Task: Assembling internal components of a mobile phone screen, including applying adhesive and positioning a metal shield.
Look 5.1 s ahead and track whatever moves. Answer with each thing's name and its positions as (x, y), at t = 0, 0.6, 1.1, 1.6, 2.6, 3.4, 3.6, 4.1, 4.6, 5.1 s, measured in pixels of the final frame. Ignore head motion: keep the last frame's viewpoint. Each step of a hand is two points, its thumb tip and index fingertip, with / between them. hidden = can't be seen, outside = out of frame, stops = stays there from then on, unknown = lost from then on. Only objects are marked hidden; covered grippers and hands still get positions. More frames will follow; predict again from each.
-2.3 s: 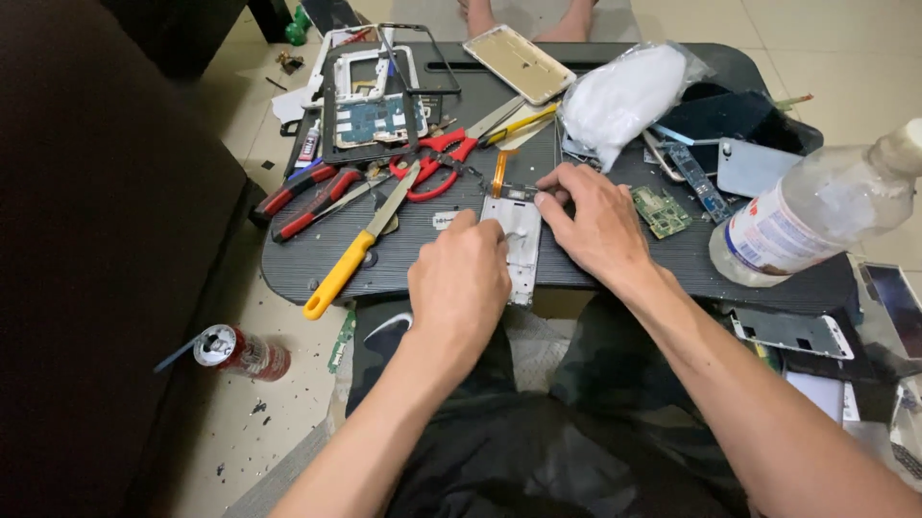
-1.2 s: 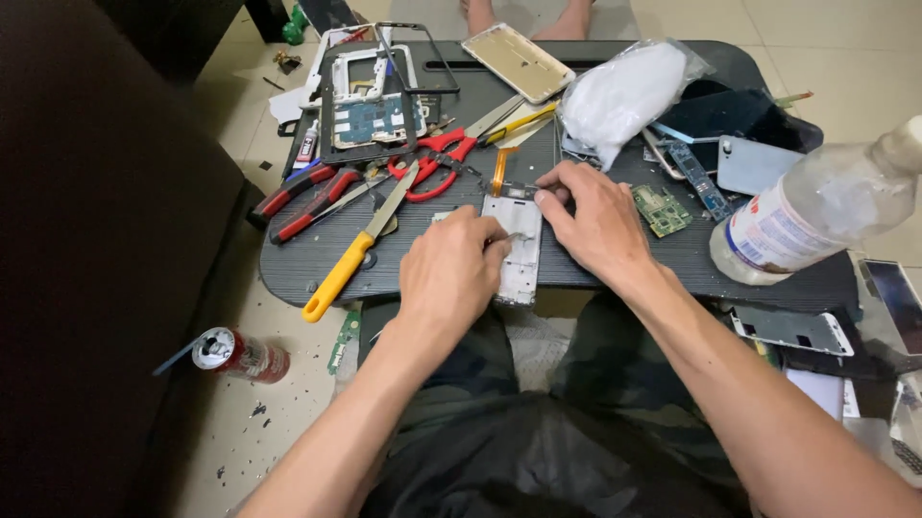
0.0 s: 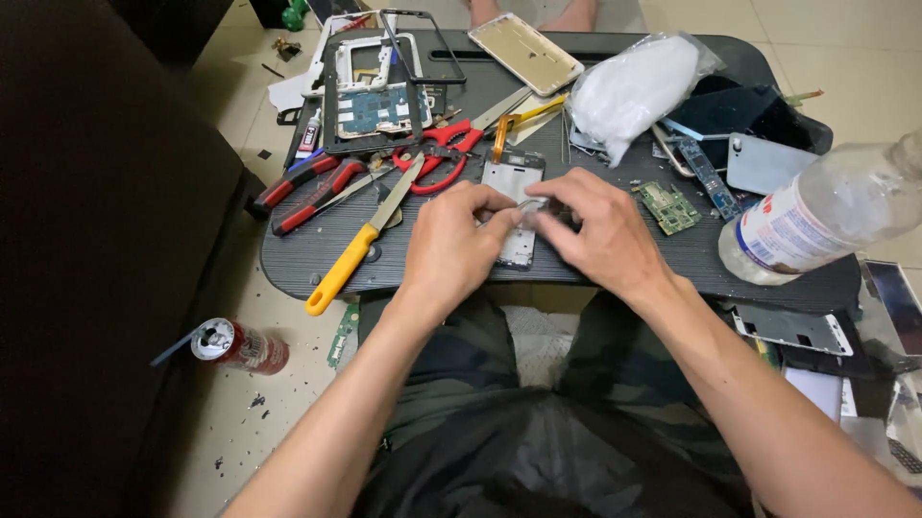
left hand: (510, 218)/(510, 211) (490, 210)/(495, 204) stops
right hand: (541, 214)/(530, 189) (541, 174)/(531, 153) (538, 177)/(524, 157) stops

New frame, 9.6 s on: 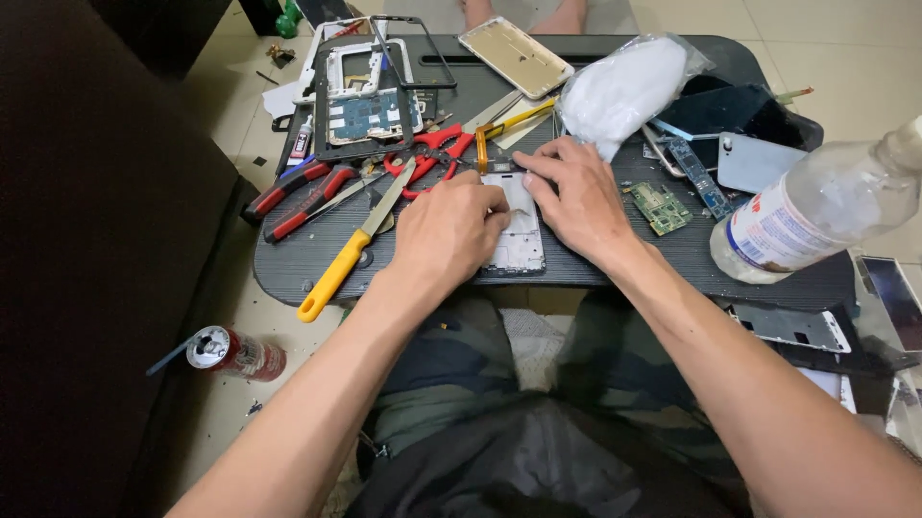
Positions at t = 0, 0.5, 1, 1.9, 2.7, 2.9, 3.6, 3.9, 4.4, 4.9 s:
curved metal tweezers: (510, 211) (511, 211) (511, 212) (513, 209) (509, 223) (482, 203) (497, 217) (503, 212) (501, 208) (509, 208)
left hand: (493, 213)/(499, 212) (494, 214)/(502, 210) (495, 215)/(503, 211) (499, 212)/(504, 211) (486, 222)/(495, 220) (484, 214)/(481, 203) (490, 224)/(488, 220) stops
right hand: (529, 179)/(514, 162) (530, 179)/(514, 161) (529, 178)/(513, 161) (528, 179)/(513, 162) (530, 178)/(514, 160) (549, 175)/(526, 149) (528, 221)/(528, 184) (514, 240)/(529, 192) (511, 241)/(540, 202) (510, 239)/(544, 203)

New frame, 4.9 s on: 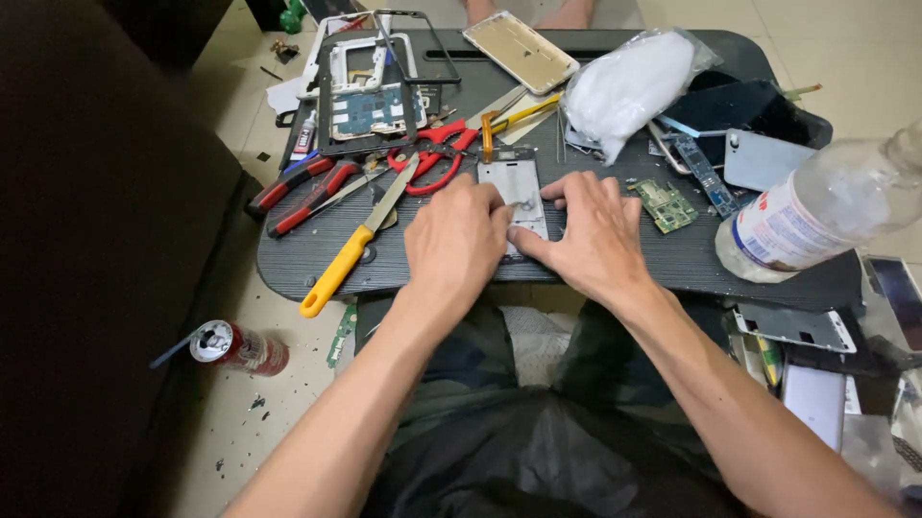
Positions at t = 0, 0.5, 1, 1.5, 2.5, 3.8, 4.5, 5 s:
curved metal tweezers: (511, 206) (514, 188) (515, 206) (515, 189) (495, 173) (508, 198) (491, 165) (494, 160)
left hand: (499, 210)/(496, 212) (510, 197)/(502, 200) (505, 209)/(498, 212) (505, 198)/(496, 200) (489, 184)/(482, 187) (505, 204)/(498, 207) (483, 172)/(473, 171) (480, 168)/(469, 168)

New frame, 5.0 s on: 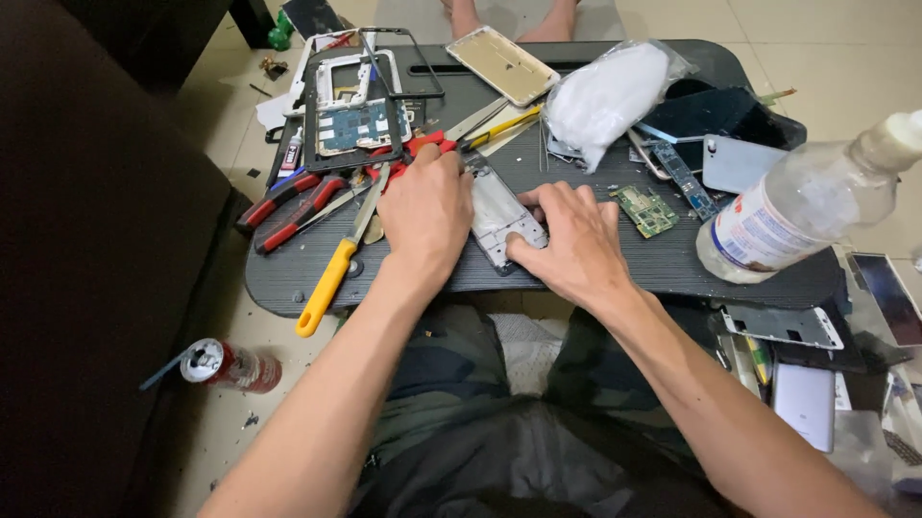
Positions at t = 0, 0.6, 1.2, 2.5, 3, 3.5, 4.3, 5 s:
curved metal tweezers: (474, 173) (471, 200) (487, 220) (496, 222) (496, 214) (502, 216) (489, 239) (480, 229)
left hand: (461, 180)/(451, 181) (468, 212)/(456, 213) (483, 231)/(472, 231) (487, 227)/(481, 229) (490, 226)/(483, 226) (496, 226)/(490, 227) (480, 244)/(471, 246) (478, 241)/(470, 243)
right hand: (506, 241)/(520, 205) (514, 246)/(535, 211) (503, 259)/(547, 219) (504, 258)/(546, 207) (503, 258)/(546, 206) stops

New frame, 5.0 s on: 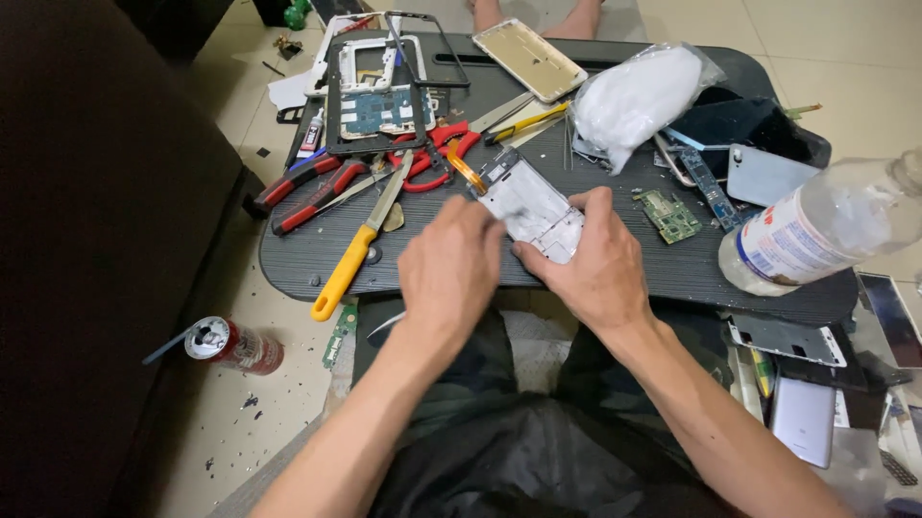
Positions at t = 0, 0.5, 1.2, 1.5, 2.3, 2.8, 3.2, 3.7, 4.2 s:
silver phone screen assembly with orange flex cable: (532, 207) (535, 208) (542, 204) (542, 201) (544, 203) (545, 203) (546, 202) (554, 198) (555, 199)
curved metal tweezers: (503, 220) (492, 205) (488, 211) (493, 215) (531, 190) (538, 195) (528, 177) (536, 172) (539, 173)
left hand: (500, 232)/(491, 234) (486, 220)/(478, 219) (499, 216)/(485, 197) (495, 225)/(484, 215) (525, 199)/(521, 192) (529, 199)/(530, 196) (524, 189)/(525, 182) (528, 178)/(526, 178) (527, 180)/(531, 179)
right hand: (523, 249)/(577, 204) (527, 249)/(574, 197) (558, 220)/(572, 201) (559, 222)/(569, 197) (559, 222)/(568, 192) (561, 220)/(569, 194) (561, 218)/(571, 195) stops

